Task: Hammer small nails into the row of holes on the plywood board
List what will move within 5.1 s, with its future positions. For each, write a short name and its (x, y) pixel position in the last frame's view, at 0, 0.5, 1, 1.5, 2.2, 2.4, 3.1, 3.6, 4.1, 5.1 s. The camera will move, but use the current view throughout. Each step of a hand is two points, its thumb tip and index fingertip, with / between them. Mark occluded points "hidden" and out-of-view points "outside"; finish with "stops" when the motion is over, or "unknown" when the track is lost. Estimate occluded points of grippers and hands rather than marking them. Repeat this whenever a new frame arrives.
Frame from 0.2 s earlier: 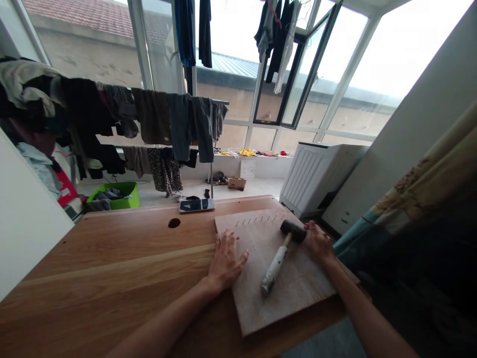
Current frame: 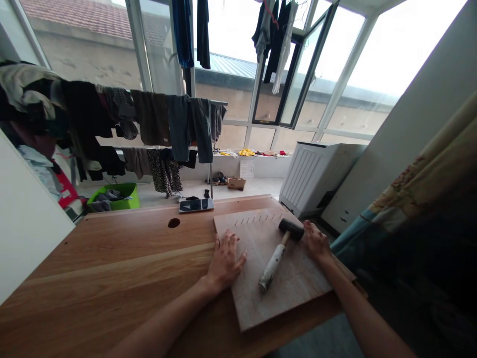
square plywood board: (273, 263) (265, 262) (222, 284) (208, 284) (204, 285) (204, 285) (204, 285) (204, 285) (203, 288) (88, 316)
left hand: (244, 252)/(241, 239) (241, 252)/(236, 238) (193, 260)/(192, 257) (167, 244)/(168, 237) (181, 234)/(180, 229) (181, 231)/(182, 229) (196, 232)/(198, 236) (183, 257)/(189, 242) (150, 336)/(161, 301) outside
right hand: (302, 227)/(300, 222) (300, 224)/(297, 223) (255, 234)/(259, 224) (243, 213)/(239, 215) (218, 222)/(217, 218) (219, 219)/(212, 217) (205, 229)/(200, 233) (211, 230)/(208, 231) (264, 257)/(261, 252) (163, 325)/(158, 306)

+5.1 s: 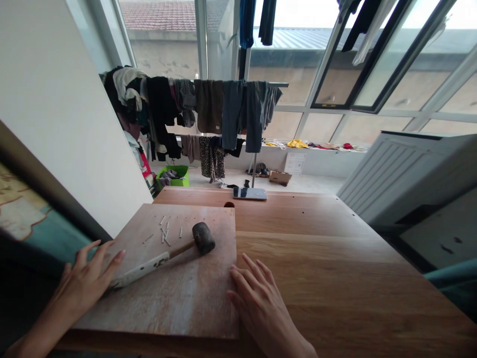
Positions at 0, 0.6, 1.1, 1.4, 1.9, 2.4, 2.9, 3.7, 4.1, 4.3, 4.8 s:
square plywood board: (175, 261) (244, 277) (250, 273) stops
black rubber mallet with white handle: (164, 258) (164, 258) (272, 286) (303, 280) (318, 281) (315, 276) (312, 278) (312, 273) (300, 255) (298, 259) (305, 263)
left hand: (101, 266)/(122, 256) (203, 303)/(200, 268) (263, 337)/(269, 317) (243, 264)/(240, 234) (288, 264)/(293, 249) (274, 243)/(270, 240) (271, 229)/(273, 226) (279, 227)/(284, 224) (278, 227)/(282, 222) (279, 227)/(281, 222) (274, 253)/(271, 248)
right hand: (232, 290)/(227, 273) (323, 298)/(317, 283) (274, 281)/(262, 268) (296, 278)/(290, 269) (308, 273)/(304, 251) (305, 270)/(308, 248) (306, 272)/(309, 247) (308, 264)/(303, 246) (301, 244)/(296, 226) (295, 247)/(293, 229) (304, 249)/(298, 243)

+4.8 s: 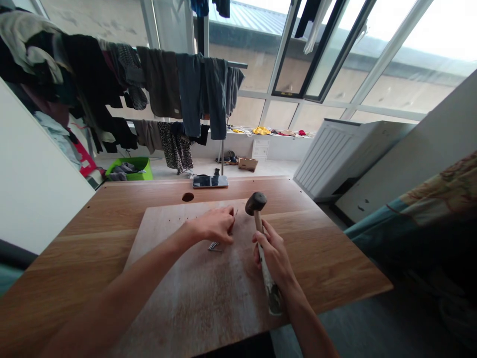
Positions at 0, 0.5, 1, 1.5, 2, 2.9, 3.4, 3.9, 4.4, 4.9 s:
black rubber mallet with white handle: (262, 243) (260, 244) (258, 241) (246, 241) (246, 243) (252, 242) (249, 238) (238, 238) (238, 241) (248, 237)
left hand: (230, 240)/(228, 236) (227, 208)/(229, 204) (227, 209)/(228, 209) (226, 213)/(230, 202) (226, 212)/(227, 201) (220, 213)/(221, 213) (216, 212)/(217, 213) (215, 214)/(219, 204) (216, 216)/(217, 211) (228, 249)/(234, 256)
right hand: (254, 232)/(251, 226) (253, 233)/(252, 222) (252, 230)/(252, 217) (238, 232)/(237, 215) (239, 234)/(238, 216) (244, 231)/(244, 216) (242, 227)/(240, 211) (230, 232)/(230, 214) (231, 233)/(231, 215) (241, 227)/(241, 212)

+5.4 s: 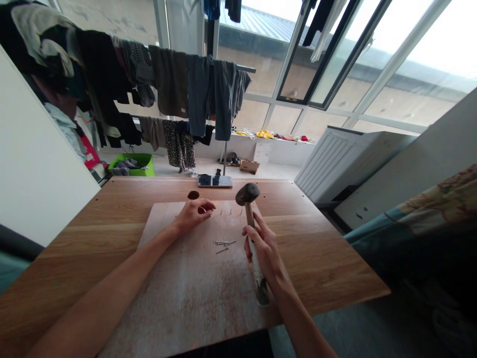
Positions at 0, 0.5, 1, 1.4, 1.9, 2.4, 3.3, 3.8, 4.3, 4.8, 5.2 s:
black rubber mallet with white handle: (253, 236) (247, 236) (232, 238) (242, 236) (244, 236) (242, 237) (221, 238) (236, 231) (241, 232) (237, 233) (231, 236)
small steel nail: hidden hidden hidden hidden (214, 233) (201, 211) stops
small steel nail: hidden hidden hidden hidden hidden hidden hidden hidden (211, 228) (193, 213) (193, 213)
left hand: (212, 211)/(215, 209) (212, 213)/(215, 210) (212, 213)/(215, 202) (214, 222)/(214, 216) (207, 236)/(209, 236) (195, 215)/(198, 217) (203, 215)/(203, 209) (205, 221)/(205, 211) (203, 235)/(205, 235) (189, 216)/(192, 218) (192, 217)/(194, 217)
right hand: (247, 225)/(245, 211) (241, 224)/(240, 209) (225, 231)/(225, 214) (235, 227)/(236, 210) (237, 227)/(236, 212) (236, 227)/(235, 213) (212, 231)/(214, 212) (230, 221)/(231, 207) (236, 218)/(233, 213) (230, 222)/(229, 211) (224, 226)/(227, 207)

